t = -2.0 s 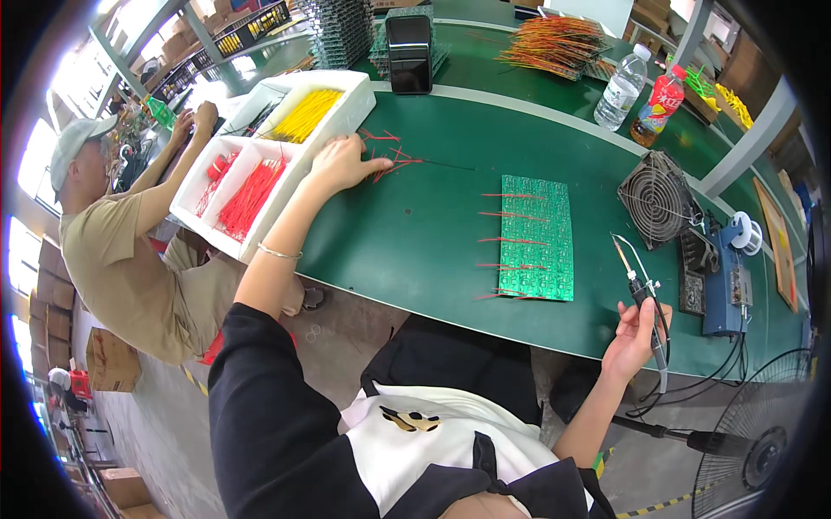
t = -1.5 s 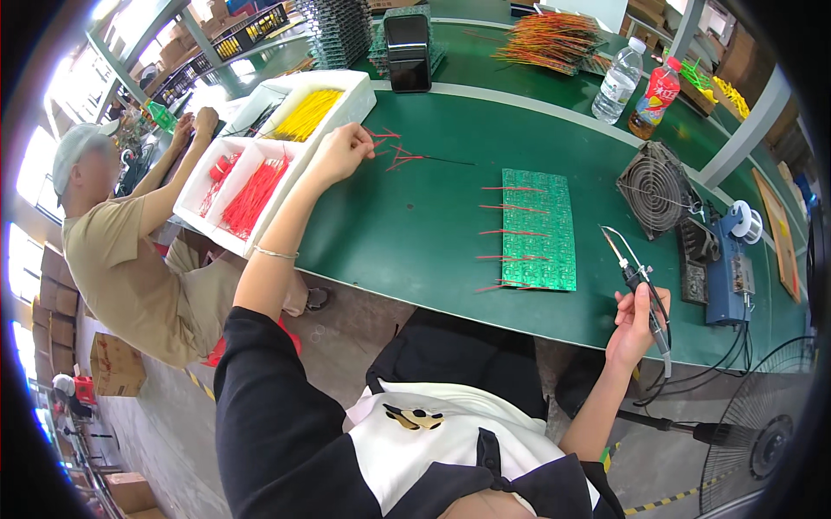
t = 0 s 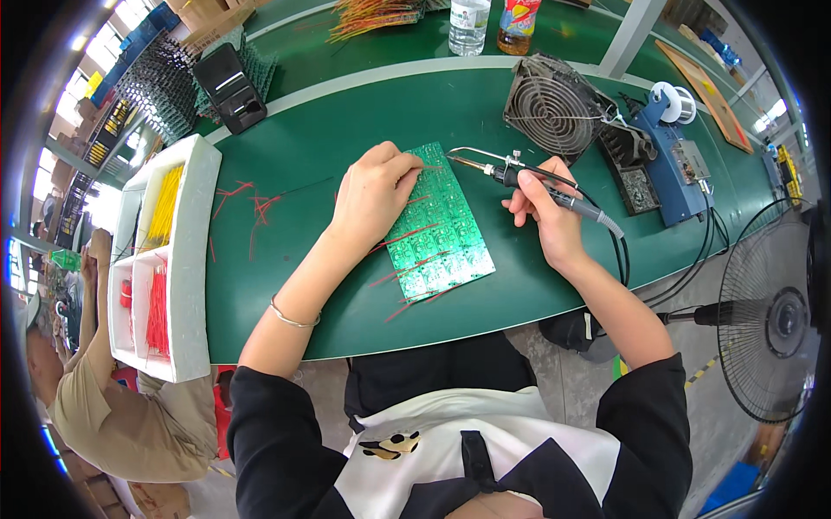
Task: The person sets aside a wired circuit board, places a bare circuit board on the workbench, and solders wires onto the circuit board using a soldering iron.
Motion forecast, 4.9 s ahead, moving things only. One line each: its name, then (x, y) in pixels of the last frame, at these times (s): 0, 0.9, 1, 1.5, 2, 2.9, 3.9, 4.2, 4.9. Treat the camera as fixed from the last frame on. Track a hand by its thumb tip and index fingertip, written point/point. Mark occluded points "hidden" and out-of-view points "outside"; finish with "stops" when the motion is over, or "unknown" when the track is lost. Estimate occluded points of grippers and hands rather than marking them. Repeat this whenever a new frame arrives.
soldering iron: (532, 186) (526, 190) (526, 190) (526, 191) (525, 192) (525, 194) (525, 194) (524, 200) (521, 215)

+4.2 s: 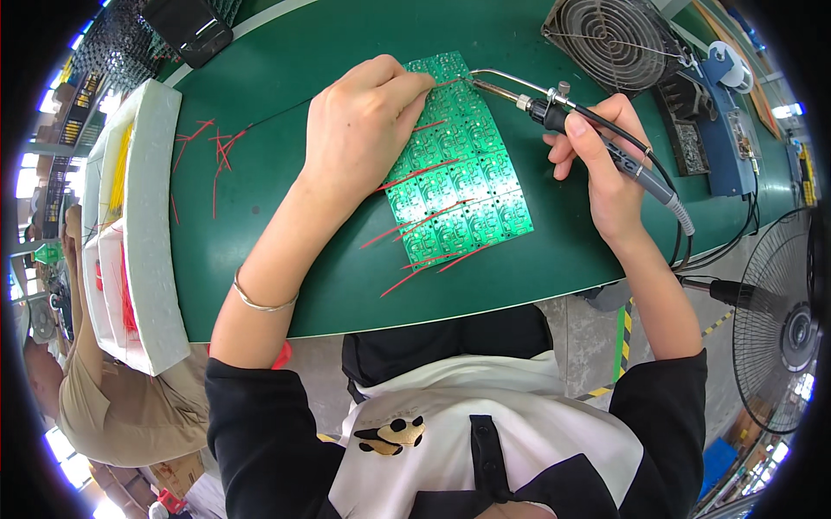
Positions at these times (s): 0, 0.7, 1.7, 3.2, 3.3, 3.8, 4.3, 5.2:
soldering iron: (577, 139) (572, 158) (572, 137) hidden (571, 139) (586, 133) (601, 142) (592, 158)
left hand: (418, 90)/(425, 83) (420, 92)/(424, 90) (420, 87)/(421, 82) (419, 88)/(417, 90) (420, 89)/(417, 89) (410, 91)/(416, 81) (410, 92)/(391, 86) (438, 121)/(439, 113)

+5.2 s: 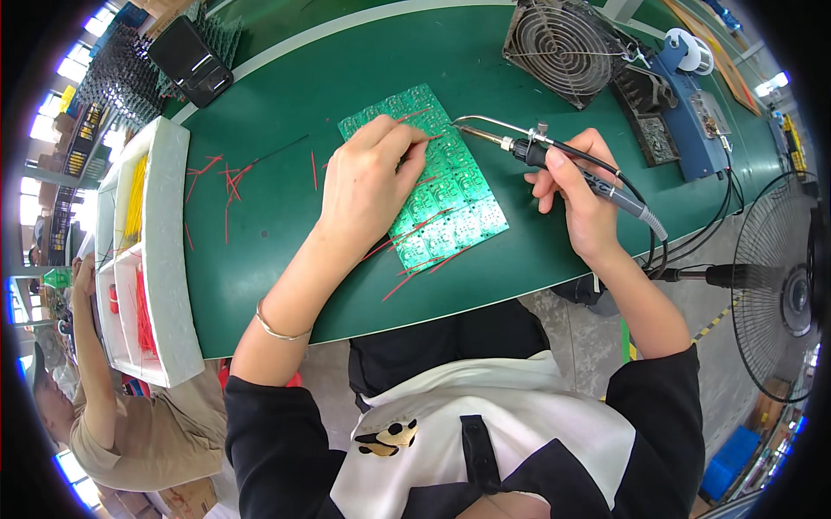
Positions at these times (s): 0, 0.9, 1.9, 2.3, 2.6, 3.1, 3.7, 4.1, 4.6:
soldering iron: (553, 162) (549, 169) (556, 175) (581, 189) (576, 200) (572, 204) (567, 210) (564, 211) (564, 223)
right hand: (551, 153)/(558, 166) (547, 160)/(555, 172) (557, 164)/(561, 172) (583, 183)/(586, 188) (578, 190)/(579, 201) unknown

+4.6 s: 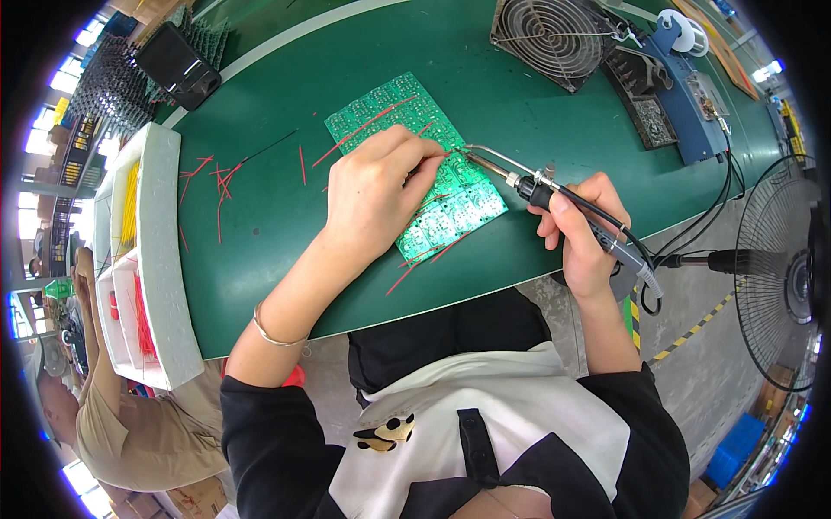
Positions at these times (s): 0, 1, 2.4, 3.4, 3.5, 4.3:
soldering iron: (558, 208) (585, 181) (579, 191) (560, 200) (556, 199) (559, 205)
green circuit board: (423, 169) (412, 149) (399, 130) stops
short red wire: (445, 154) (418, 128) stops
short red wire: hidden hidden (278, 149) (441, 151) stops
left hand: (432, 163)/(433, 157) (414, 133)/(415, 127) (270, 172)/(263, 169) (415, 169)/(424, 159) stops
right hand: (558, 194)/(563, 211) (596, 179)/(593, 186) (575, 180)/(576, 181) (562, 190)/(569, 203) stops

